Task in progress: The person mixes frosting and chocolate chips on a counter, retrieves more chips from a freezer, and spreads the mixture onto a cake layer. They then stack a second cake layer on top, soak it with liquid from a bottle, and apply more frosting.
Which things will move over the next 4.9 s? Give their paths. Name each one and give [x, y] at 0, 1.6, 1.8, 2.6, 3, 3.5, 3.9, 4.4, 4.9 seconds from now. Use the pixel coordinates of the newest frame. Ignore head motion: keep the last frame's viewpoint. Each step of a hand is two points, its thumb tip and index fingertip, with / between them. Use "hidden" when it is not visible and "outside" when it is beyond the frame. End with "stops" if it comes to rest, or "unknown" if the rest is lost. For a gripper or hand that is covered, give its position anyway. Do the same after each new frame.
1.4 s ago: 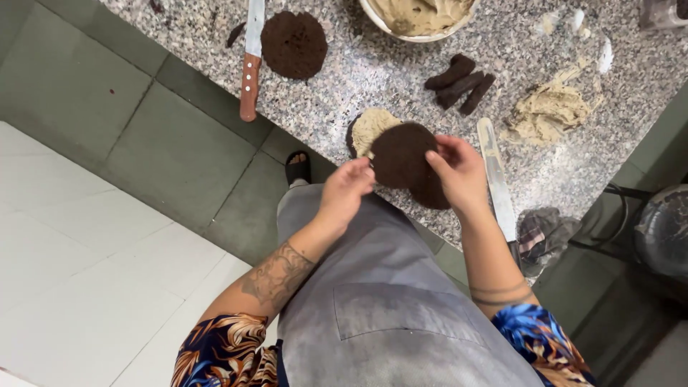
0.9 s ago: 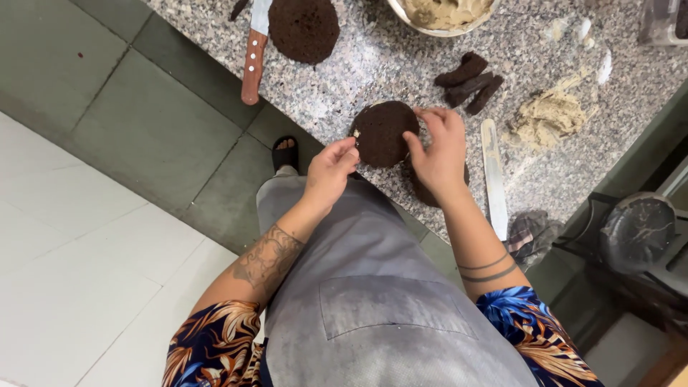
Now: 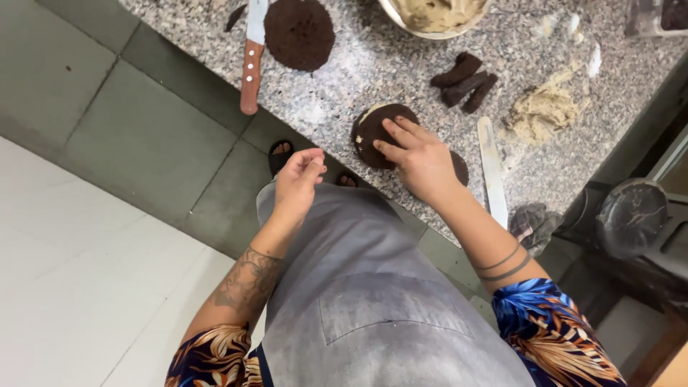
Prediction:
plastic Coke bottle with red label: hidden hidden hidden [453, 267] [450, 255] [456, 249] [450, 257] [443, 269] [621, 186]
left hand: [319, 161]/[323, 154] [341, 204]/[306, 181] [459, 221]/[446, 166] [442, 251]/[457, 258] [436, 234]/[458, 250] [440, 228]/[461, 249] [432, 239]/[449, 253] [435, 261]/[445, 252] outside

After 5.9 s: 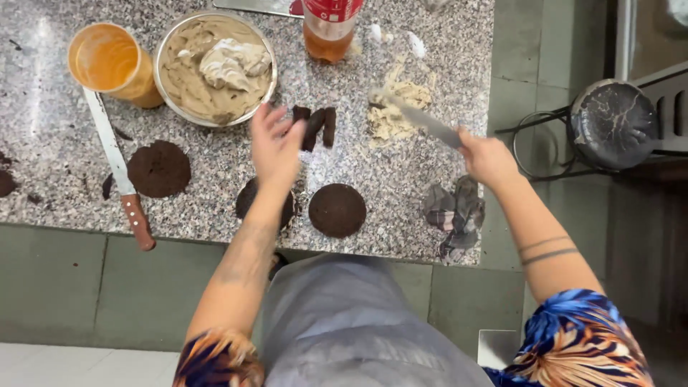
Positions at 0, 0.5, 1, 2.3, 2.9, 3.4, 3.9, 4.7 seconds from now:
metal icing spatula with black handle: [441, 131] [410, 222] [321, 245] [324, 235] [340, 220] [456, 170] [400, 210] [320, 242]
left hand: [297, 128]/[263, 104] [125, 256]/[111, 256] [188, 262]/[181, 256] [208, 292]/[207, 290] [209, 287]/[208, 285] [210, 298]/[211, 298] [208, 297]/[209, 297] [204, 312]/[206, 315]
right hand: [460, 155]/[454, 134] [439, 241]/[433, 219] [349, 267]/[337, 254] [356, 256]/[340, 242] [364, 257]/[360, 252] [461, 192]/[466, 169] [413, 228]/[412, 204] [345, 272]/[330, 255]

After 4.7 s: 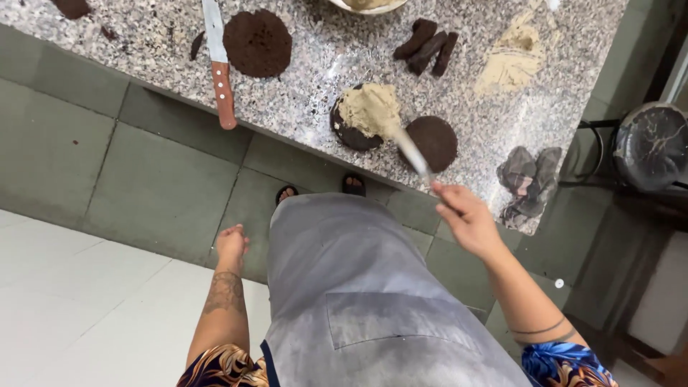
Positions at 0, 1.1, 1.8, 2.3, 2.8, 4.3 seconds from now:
metal icing spatula with black handle: [421, 169] [414, 183] [414, 170] [406, 179] [420, 173] [437, 257]
left hand: [242, 221]/[242, 225] [253, 222]/[253, 226] [244, 226]/[243, 230] [250, 205]/[250, 209] [244, 208]/[243, 212] [260, 194]/[256, 198]
right hand: [436, 205]/[429, 184] [444, 210]/[428, 190] [438, 201]/[418, 176] [431, 213]/[420, 194] [430, 214]/[421, 192] [439, 286]/[439, 300]

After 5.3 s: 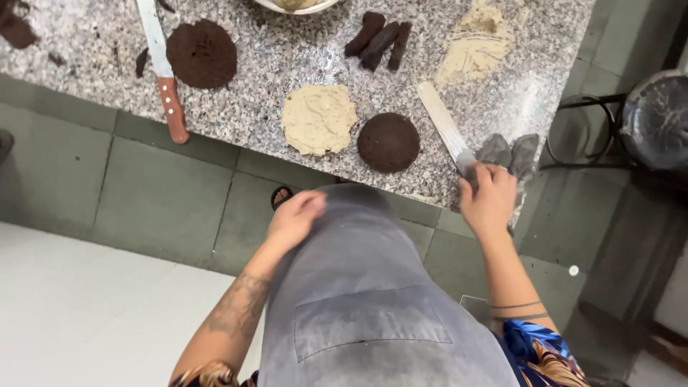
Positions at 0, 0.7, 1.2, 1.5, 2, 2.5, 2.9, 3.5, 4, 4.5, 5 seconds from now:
round chocolate cake layer: [388, 143] [408, 147] [318, 109] [319, 115] [299, 120] [303, 117] [320, 114] stops
metal icing spatula with black handle: [462, 156] [432, 112] [432, 112] [432, 112] [432, 112] [432, 112] [461, 146] [467, 147] [454, 149] [450, 156] [450, 156]
left hand: [318, 201]/[320, 197] [382, 166]/[368, 140] [287, 105]/[283, 92] [286, 115]/[282, 104] [242, 132]/[232, 122] [250, 140]/[243, 126] [352, 161]/[350, 107] [360, 159]/[347, 106] [285, 165]/[254, 127] [253, 158]/[222, 130] [260, 224]/[230, 210]
right hand: [463, 181]/[474, 161] [434, 145]/[433, 131] [359, 109]/[358, 95] [354, 116]/[357, 106] [321, 131]/[284, 128] [326, 131]/[300, 122] [458, 144]/[469, 125] [474, 166]/[483, 154] [456, 164]/[463, 148] [460, 85]/[511, 44] outside

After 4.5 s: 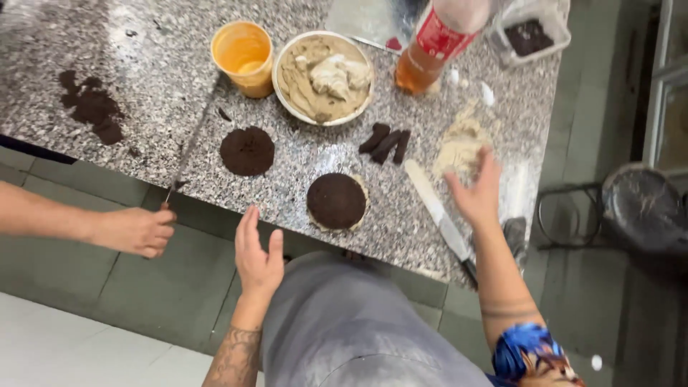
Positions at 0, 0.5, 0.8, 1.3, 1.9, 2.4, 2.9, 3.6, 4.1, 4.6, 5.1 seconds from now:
plastic Coke bottle with red label: [441, 38] [447, 41] [501, 161] [361, 294] [313, 275] [285, 290] [291, 294] [418, 223] [464, 27] [451, 43] [439, 60]
left hand: [280, 232]/[257, 209] [281, 290]/[255, 277] [406, 251]/[378, 192] [401, 275]/[428, 272] [370, 254]/[410, 253] [352, 271]/[392, 268] [363, 266]/[394, 263] [475, 262]/[447, 208] [325, 271]/[321, 259] [380, 235]/[366, 187] [374, 236]/[359, 189]
right hand: [449, 176]/[485, 148] [453, 42]/outside [528, 151]/[571, 71] [413, 245]/[415, 230] [375, 226]/[395, 219] [362, 240]/[380, 229] [374, 236]/[386, 231] [499, 209]/[517, 138] [462, 21]/outside [467, 181]/[491, 160] [458, 247]/[476, 225]

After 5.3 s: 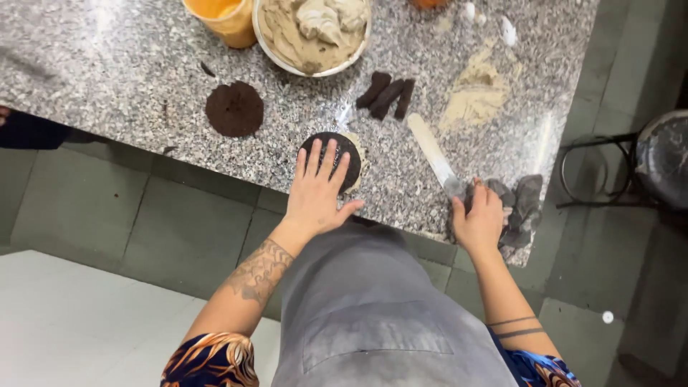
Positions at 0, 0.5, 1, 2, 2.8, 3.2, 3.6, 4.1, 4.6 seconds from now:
plastic Coke bottle with red label: [429, 3] [429, 3] outside [371, 269] [473, 40] outside [430, 13] stops
metal icing spatula with black handle: [450, 183] [445, 175] [445, 175] [445, 175] [445, 175] [445, 175] [456, 184] [534, 140] [522, 188]
left hand: [363, 203]/[348, 152] [367, 200]/[349, 153] [264, 253]/[221, 245] [248, 274]/[238, 276] [251, 283]/[240, 289] [277, 241]/[250, 229] [369, 197]/[347, 154] [314, 188]/[291, 158] [233, 248]/[219, 248]
right hand: [454, 202]/[476, 179] [461, 47]/[521, 11] outside [408, 222]/[412, 204] [494, 39]/outside outside [461, 211]/[477, 190] [530, 164]/[537, 143] [520, 204]/[530, 181]

